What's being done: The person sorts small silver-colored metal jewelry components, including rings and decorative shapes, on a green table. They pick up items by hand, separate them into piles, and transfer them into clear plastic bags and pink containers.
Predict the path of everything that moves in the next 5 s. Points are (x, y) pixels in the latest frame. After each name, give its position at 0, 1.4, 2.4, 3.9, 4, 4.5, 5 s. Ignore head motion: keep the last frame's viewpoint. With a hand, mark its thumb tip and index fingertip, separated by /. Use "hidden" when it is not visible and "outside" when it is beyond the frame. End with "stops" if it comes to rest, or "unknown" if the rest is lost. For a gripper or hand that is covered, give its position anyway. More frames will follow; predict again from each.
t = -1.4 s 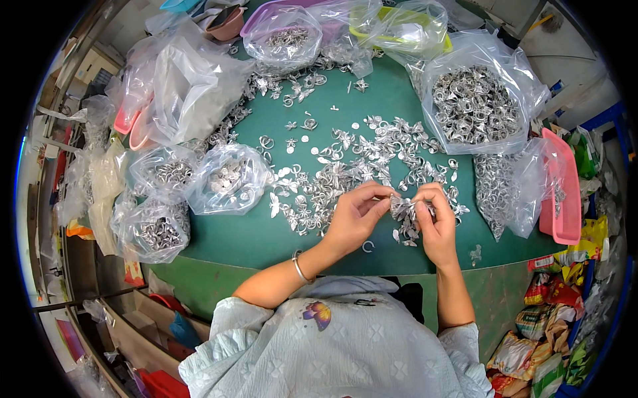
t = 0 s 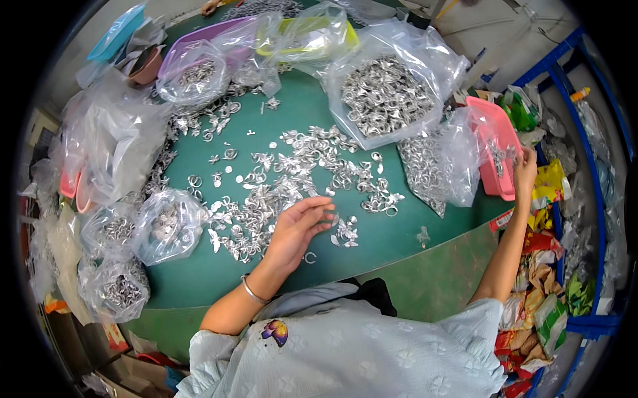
silver ring: hidden (335, 201) (334, 216) (318, 210) (319, 208) (493, 153) (491, 183)
handful of chunky silver rings: hidden (368, 212) (363, 235) (355, 214) (359, 214) (381, 229) (409, 245)
left hand: (319, 211)/(328, 202) (334, 210)/(333, 193) (332, 228)/(333, 211) (305, 210)/(317, 202) (307, 208)/(316, 200) (496, 146)/(488, 147) (492, 176)/(487, 176)
right hand: (522, 151)/(523, 147) (349, 206)/(348, 207) (349, 211)/(347, 214) (364, 202)/(350, 203) (369, 204)/(352, 202) (394, 227)/(379, 214) (421, 244)/(408, 233)

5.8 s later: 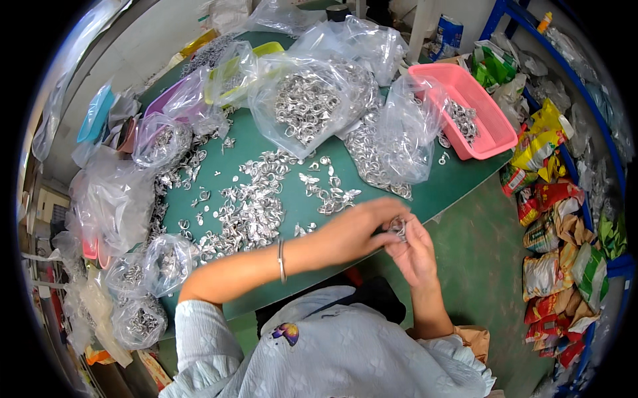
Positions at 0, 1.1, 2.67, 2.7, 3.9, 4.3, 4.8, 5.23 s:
handful of chunky silver rings: (397, 229) (272, 265) (283, 277) (284, 277) (275, 281) (273, 281) (279, 279) (280, 277)
left hand: (395, 238)/(408, 214) (277, 259)/(282, 242) (288, 260)/(296, 250) (288, 260)/(297, 250) (279, 264)/(285, 252) (276, 263)/(282, 254) (283, 261)/(290, 254) (292, 265)/(297, 260)
right hand: (411, 220)/(398, 217) (281, 185)/(276, 159) (352, 148)/(346, 142) (356, 145)/(346, 142) (317, 204)/(315, 197) (359, 213)/(350, 212) (434, 102)/(433, 101) (335, 223)/(328, 196)

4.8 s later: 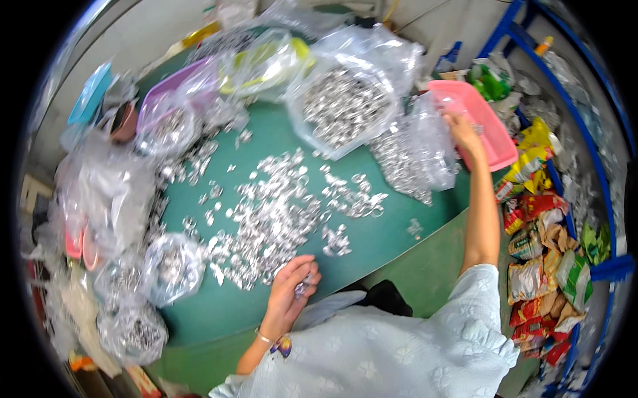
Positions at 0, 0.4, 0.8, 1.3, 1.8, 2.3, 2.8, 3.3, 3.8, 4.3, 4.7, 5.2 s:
handful of chunky silver rings: (301, 287) (302, 284) (280, 289) (268, 298) (255, 308) (267, 308) (266, 314) (264, 313) (265, 312) (265, 312) (266, 313) (278, 306)
silver decorative ring: hidden hidden hidden hidden hidden hidden hidden (273, 235) (303, 209) (323, 193) hidden hidden
left hand: (306, 267)/(311, 259) (316, 271)/(320, 266) (294, 283)/(292, 266) (270, 281)/(270, 273) (246, 285)/(260, 289) (256, 289)/(267, 274) (262, 295)/(268, 287) (260, 293)/(267, 288) unknown
right hand: (445, 116)/(443, 115) (356, 227)/(351, 200) (359, 195)/(359, 182) (333, 218)/(320, 209) (328, 228)/(314, 214) (311, 237)/(300, 227) (293, 236)/(287, 231) (279, 235)/(271, 228) (310, 207)/(302, 198) (322, 196)/(319, 189) (313, 221)/(300, 215) (276, 277)/(266, 273)

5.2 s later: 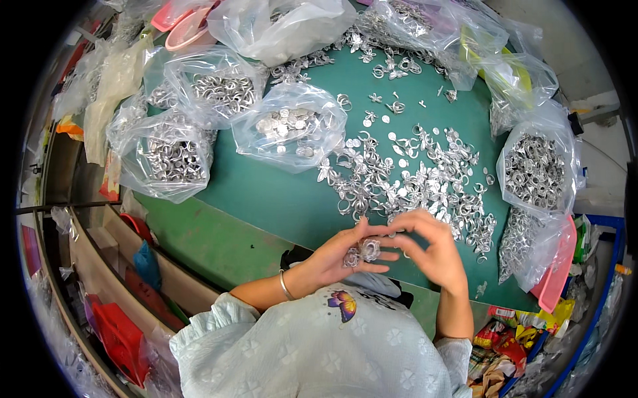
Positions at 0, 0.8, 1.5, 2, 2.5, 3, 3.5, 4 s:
large translucent plastic bag of metal parts: (281, 26) (281, 26) (281, 26) outside outside outside outside outside
handful of chunky silver rings: (361, 254) (344, 253) hidden hidden hidden hidden (240, 7) (204, 44)
clump of loose silver jewelry pieces: hidden (356, 24) (356, 24) (356, 24) (327, 20) (338, 38) (372, 105) (389, 135)
left hand: (365, 221)/(388, 234) (362, 233)/(373, 230) (268, 120)/(253, 73) outside outside outside (253, 4)/outside (244, 30)/outside
right hand: (400, 236)/(397, 225) (405, 124)/(412, 94) (374, 49)/(370, 27) (337, 38)/(343, 29) (300, 43)/(311, 30) (310, 53)/(318, 38) (356, 117)/(357, 97) (341, 91)/(340, 72)

